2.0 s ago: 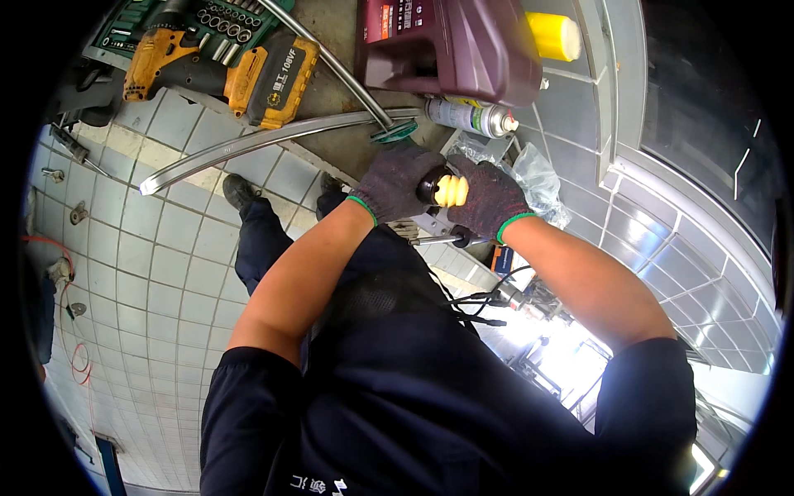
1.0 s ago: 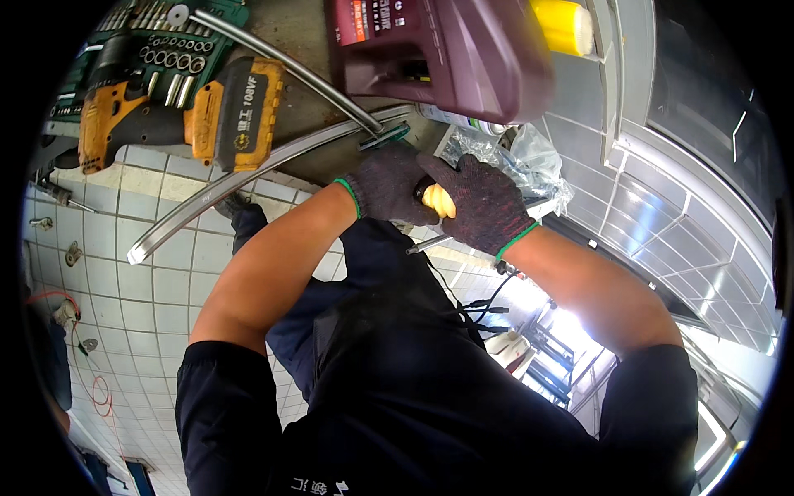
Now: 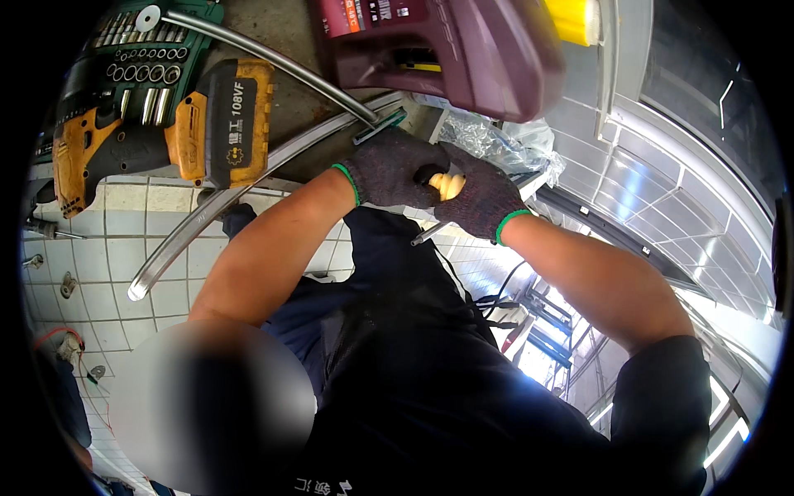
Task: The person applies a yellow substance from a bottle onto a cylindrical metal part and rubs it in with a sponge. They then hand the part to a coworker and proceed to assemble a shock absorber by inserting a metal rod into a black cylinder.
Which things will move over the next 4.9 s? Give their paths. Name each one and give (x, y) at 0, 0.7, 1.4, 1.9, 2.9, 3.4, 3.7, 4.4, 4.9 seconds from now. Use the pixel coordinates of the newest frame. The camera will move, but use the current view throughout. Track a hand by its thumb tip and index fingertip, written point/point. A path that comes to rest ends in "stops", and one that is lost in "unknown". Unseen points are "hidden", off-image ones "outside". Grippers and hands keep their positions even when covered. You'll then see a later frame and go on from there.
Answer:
yellow ribbed foam bump stop: (447, 185) (451, 192) (445, 194) (436, 187) (488, 213) (480, 229) (390, 331) (273, 414) (206, 457)
black plastic dust boot tube: (427, 175) (432, 180) (429, 185) (421, 176) (362, 262) (310, 401) (318, 416) (369, 385) (342, 429)
left hand: (433, 199)/(436, 175) (432, 205)/(443, 185) (432, 204)/(446, 181) (425, 204)/(435, 178) (383, 290)/(353, 235) (319, 395)/(297, 399) (328, 412)/(305, 413) (373, 386)/(365, 381) (345, 428)/(337, 426)
right hand: (433, 214)/(434, 145) (443, 217)/(450, 152) (432, 203)/(441, 146) (431, 196)/(438, 135) (483, 238)/(486, 191) (477, 246)/(474, 210) (402, 341)/(383, 317) (288, 417)/(255, 412) (226, 458)/(191, 451)

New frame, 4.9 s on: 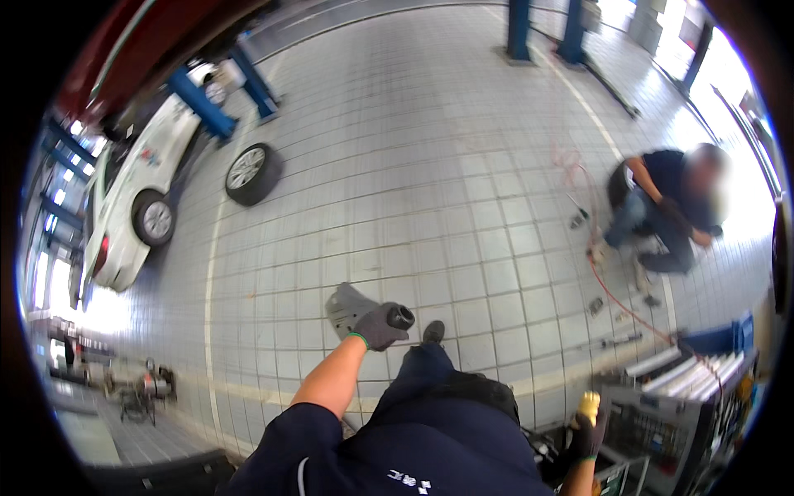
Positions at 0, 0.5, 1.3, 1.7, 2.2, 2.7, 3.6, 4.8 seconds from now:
yellow ribbed foam bump stop: (589, 407) (614, 358) (653, 337) (651, 341) (641, 344) (633, 350) (632, 388) (630, 399)
black plastic dust boot tube: (398, 319) (670, 317) (664, 297) (665, 306) (661, 333) (675, 348) (690, 375) (683, 385)
left hand: (406, 337)/(398, 313) (554, 316)/(591, 270) (605, 318)/(639, 266) (604, 324)/(637, 273) (604, 326)/(638, 304) (603, 328)/(635, 309) (566, 342)/(579, 300) (581, 361)/(600, 325)
right hand: (580, 416)/(593, 399) (594, 373)/(621, 349) (637, 349)/(655, 324) (634, 352)/(661, 327) (628, 357)/(654, 336) (618, 361)/(642, 345) (636, 389)/(631, 382) (639, 400)/(633, 391)

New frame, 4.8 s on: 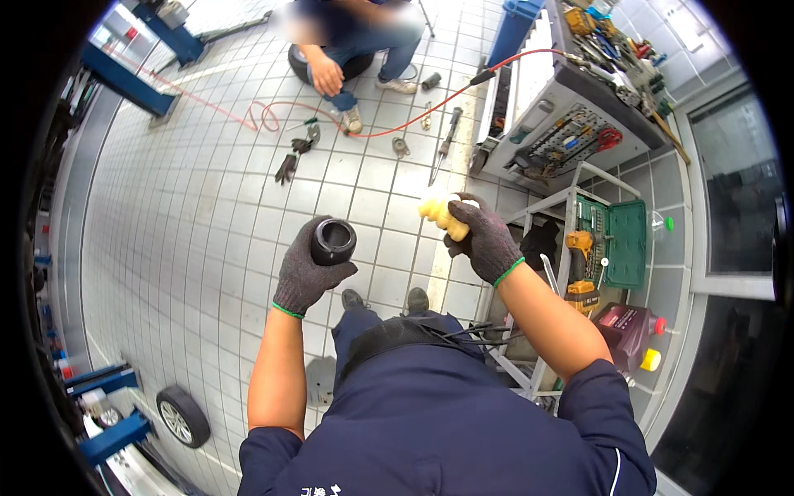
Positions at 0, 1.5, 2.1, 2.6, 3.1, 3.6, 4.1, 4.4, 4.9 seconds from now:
yellow ribbed foam bump stop: (445, 213) (403, 67) (395, 42) (398, 38) (410, 46) (369, 24) stops
black plastic dust boot tube: (333, 242) (338, 75) (382, 15) stops
left hand: (354, 268)/(332, 221) (342, 55)/(335, 56) (330, 61)/(328, 71) outside outside (308, 46)/(313, 46) (277, 115)/(275, 120) (320, 76)/(321, 80) (318, 128)/(316, 131)
right hand: (453, 203)/(447, 197) (388, 40)/(397, 47) (380, 22)/(391, 27) (384, 18)/(396, 23) (394, 41)/(401, 36) (373, 20)/(384, 21) (433, 98)/(449, 111) (473, 146)/(489, 156) (483, 235)/(492, 239)

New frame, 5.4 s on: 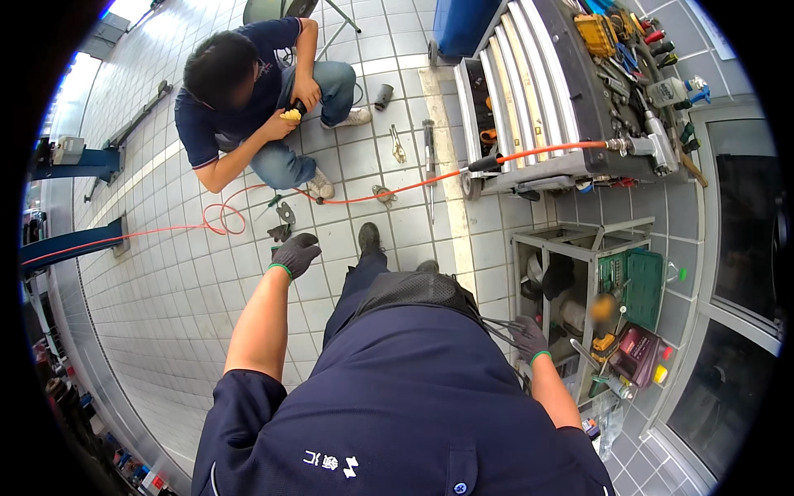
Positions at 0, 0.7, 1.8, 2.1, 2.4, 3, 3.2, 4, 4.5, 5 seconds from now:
left hand: (317, 251)/(313, 242) (287, 269)/(285, 266) (297, 261)/(293, 254) (294, 264)/(291, 257) (295, 267)/(292, 261) (304, 277)/(301, 270) (310, 283)/(306, 275) (321, 303)/(314, 294) (292, 288)/(289, 279) (273, 313)/(271, 305)
right hand: (510, 327)/(515, 318) (492, 315)/(500, 303) (492, 321)/(499, 312) (491, 320)/(499, 309) (488, 321)/(498, 312) (495, 326)/(502, 317) (500, 324)/(507, 315) (504, 329)/(508, 320) (477, 333)/(483, 325) (447, 333)/(461, 322)

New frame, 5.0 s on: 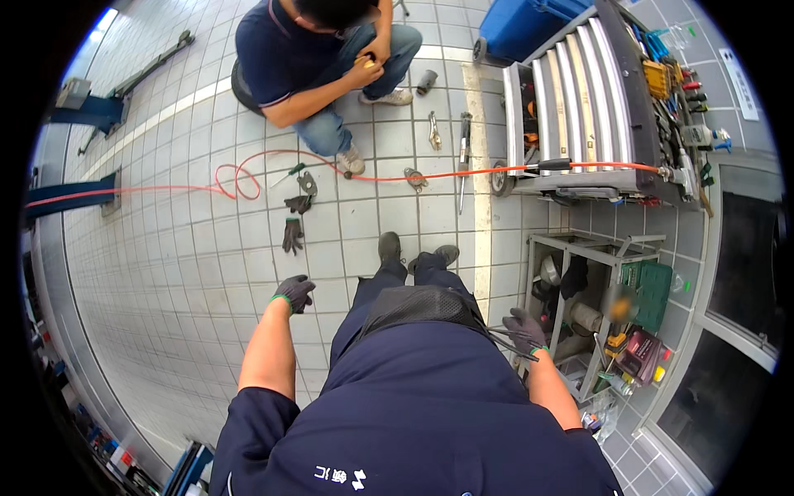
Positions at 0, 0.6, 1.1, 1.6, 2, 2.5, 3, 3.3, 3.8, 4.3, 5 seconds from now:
left hand: (315, 285)/(309, 277) (314, 283)/(310, 274) (327, 258)/(322, 249) (323, 261)/(319, 250) (325, 263)/(321, 254) (324, 261)/(321, 248) (320, 262)/(316, 252) (320, 263)/(316, 254) (324, 263)/(320, 254) (326, 260)/(322, 248) (327, 266)/(322, 257)
right hand: (506, 318)/(514, 310) (502, 332)/(509, 324) (499, 341)/(507, 336) (500, 341)/(507, 333) (506, 336)/(513, 331) (505, 339)/(512, 335) (506, 335)/(512, 330) (506, 333)/(514, 327) (507, 331)/(514, 326) (506, 333)/(512, 328) (512, 330)/(517, 323)

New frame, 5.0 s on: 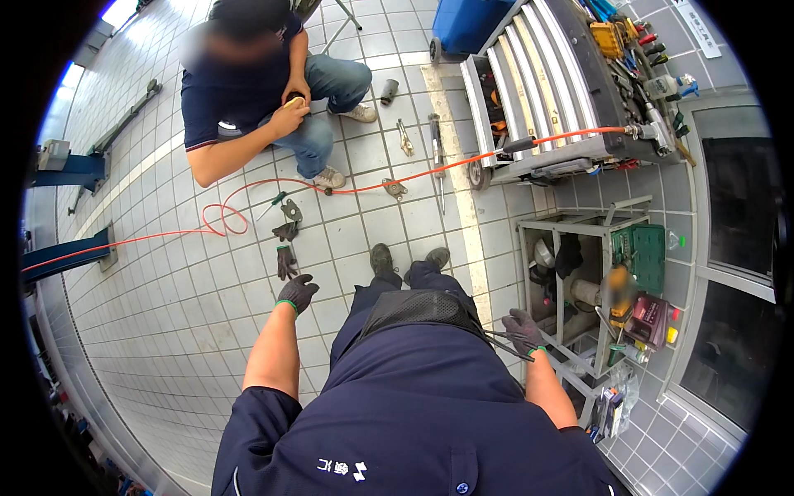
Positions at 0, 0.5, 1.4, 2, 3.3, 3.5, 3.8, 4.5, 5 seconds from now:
black shock absorber with chrome rod: hidden hidden hidden hidden (607, 417) (607, 417) (607, 417) (613, 440) (619, 453)
left hand: (317, 286)/(312, 278) (325, 279)/(317, 270) (386, 315)/(371, 303) (384, 315)/(371, 305) (513, 318)/(510, 306) (565, 349)/(568, 335) (600, 391)/(607, 382) (609, 419)/(611, 411) (618, 448)/(631, 445)
right hand: (506, 317)/(512, 311) (516, 312)/(522, 301) (556, 281)/(555, 274) (561, 283)/(562, 275) (517, 443)/(515, 442) (511, 450)/(507, 449) (509, 458)/(504, 458) (582, 461)/(596, 459) (600, 468)/(608, 461)

